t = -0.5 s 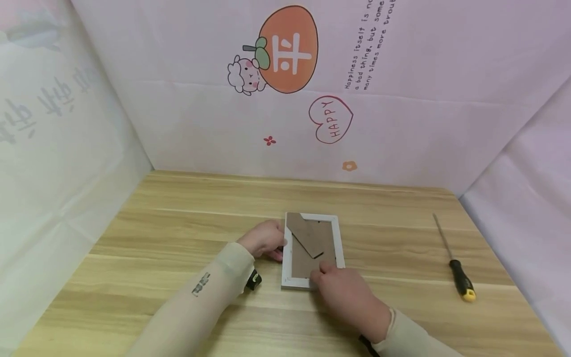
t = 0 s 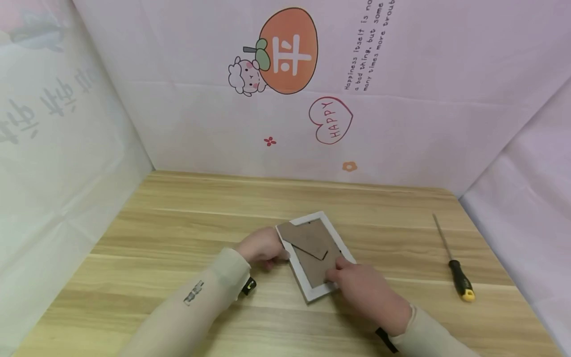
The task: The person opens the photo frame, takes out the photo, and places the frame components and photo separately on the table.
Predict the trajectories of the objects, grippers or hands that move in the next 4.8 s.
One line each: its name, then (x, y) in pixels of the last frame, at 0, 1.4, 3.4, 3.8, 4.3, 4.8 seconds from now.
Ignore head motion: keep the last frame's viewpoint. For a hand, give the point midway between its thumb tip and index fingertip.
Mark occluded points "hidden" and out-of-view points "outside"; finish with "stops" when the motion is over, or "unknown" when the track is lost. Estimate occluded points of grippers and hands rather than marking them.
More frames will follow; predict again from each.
black and yellow screwdriver: (454, 264) (454, 264) (464, 233) (469, 233) (399, 231) (352, 234)
left hand: (289, 254) (280, 248) (280, 243) stops
right hand: (341, 282) (358, 270) (482, 243) (510, 233) (435, 224) (382, 224)

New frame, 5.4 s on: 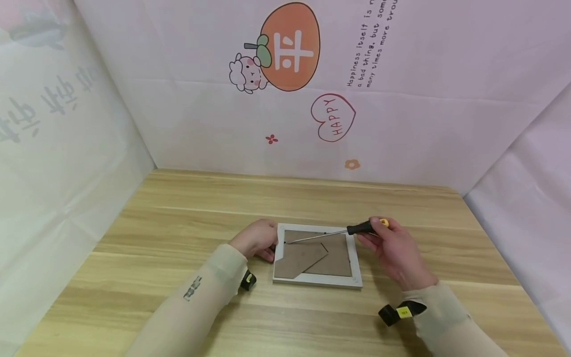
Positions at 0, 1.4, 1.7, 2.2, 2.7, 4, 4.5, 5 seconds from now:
black and yellow screwdriver: (346, 231) (316, 211) (296, 206) (276, 188) (282, 203) (403, 231) (444, 258) (438, 259)
brown backing board with stand: (316, 254) (311, 253) (300, 251) (288, 250) (293, 250) (315, 253) stops
right hand: (376, 219) (332, 178) (302, 173) (272, 175) (284, 174) (426, 247) (466, 276) (429, 270)

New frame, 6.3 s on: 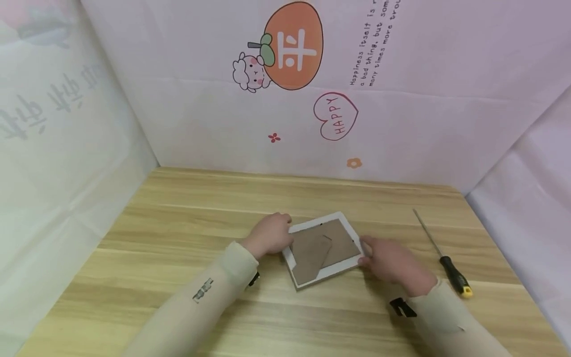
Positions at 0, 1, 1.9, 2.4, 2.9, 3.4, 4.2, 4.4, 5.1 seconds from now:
light wooden photo frame: (322, 250) (319, 264) (317, 257) stops
brown backing board with stand: (322, 249) (319, 263) (317, 256) stops
left hand: (295, 229) (295, 256) (294, 252) stops
right hand: (365, 252) (355, 258) (350, 254) (348, 253) (349, 261) (349, 257) (350, 260) (346, 269) (347, 277)

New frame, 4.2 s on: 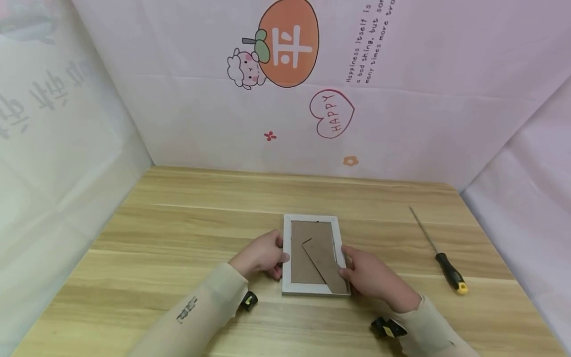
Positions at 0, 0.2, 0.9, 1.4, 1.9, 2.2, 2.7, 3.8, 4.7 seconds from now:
left hand: (292, 254) (291, 252) (292, 250) (308, 239) (317, 247) (318, 250) (301, 242) (306, 241) (330, 235)
right hand: (346, 259) (343, 268) (344, 275) (354, 254) (353, 250) (354, 246) (352, 244) (349, 245) (354, 238)

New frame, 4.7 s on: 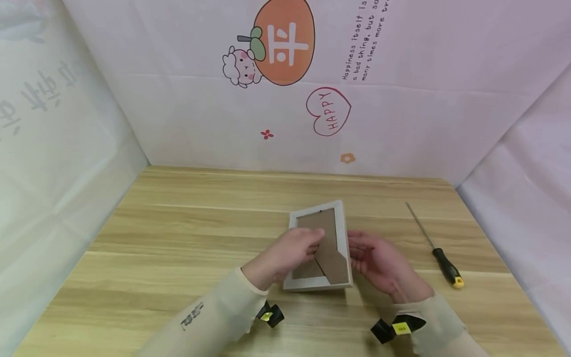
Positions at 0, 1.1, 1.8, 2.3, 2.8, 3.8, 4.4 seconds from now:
light wooden photo frame: (317, 246) (296, 236) (294, 241) (296, 244) (304, 243) (309, 243) (309, 245)
potted plant photo: hidden hidden (296, 240) (298, 243) (305, 241) (310, 241) (309, 245)
left hand: (328, 233) (309, 219) (287, 224) (285, 226) (287, 230) (290, 244) (290, 247)
right hand: (352, 235) (323, 230) (328, 240) (336, 242) (335, 242) (340, 237) (339, 240)

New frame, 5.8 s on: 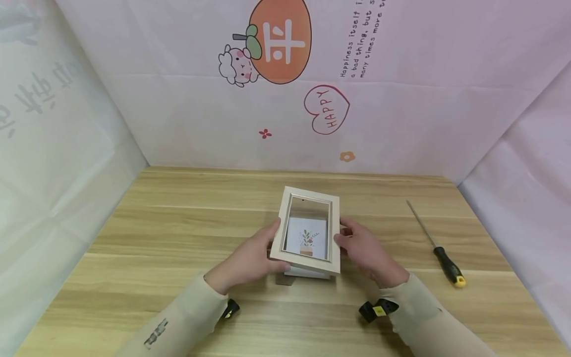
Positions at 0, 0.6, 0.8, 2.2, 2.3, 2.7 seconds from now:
light wooden photo frame: (307, 229) (306, 226) (305, 224) (227, 204) (224, 204) (216, 199)
left hand: (291, 241) (294, 258) (292, 256) (221, 228) (218, 227) (209, 220)
right hand: (340, 226) (341, 223) (338, 222) (376, 235) (377, 236) (379, 239)

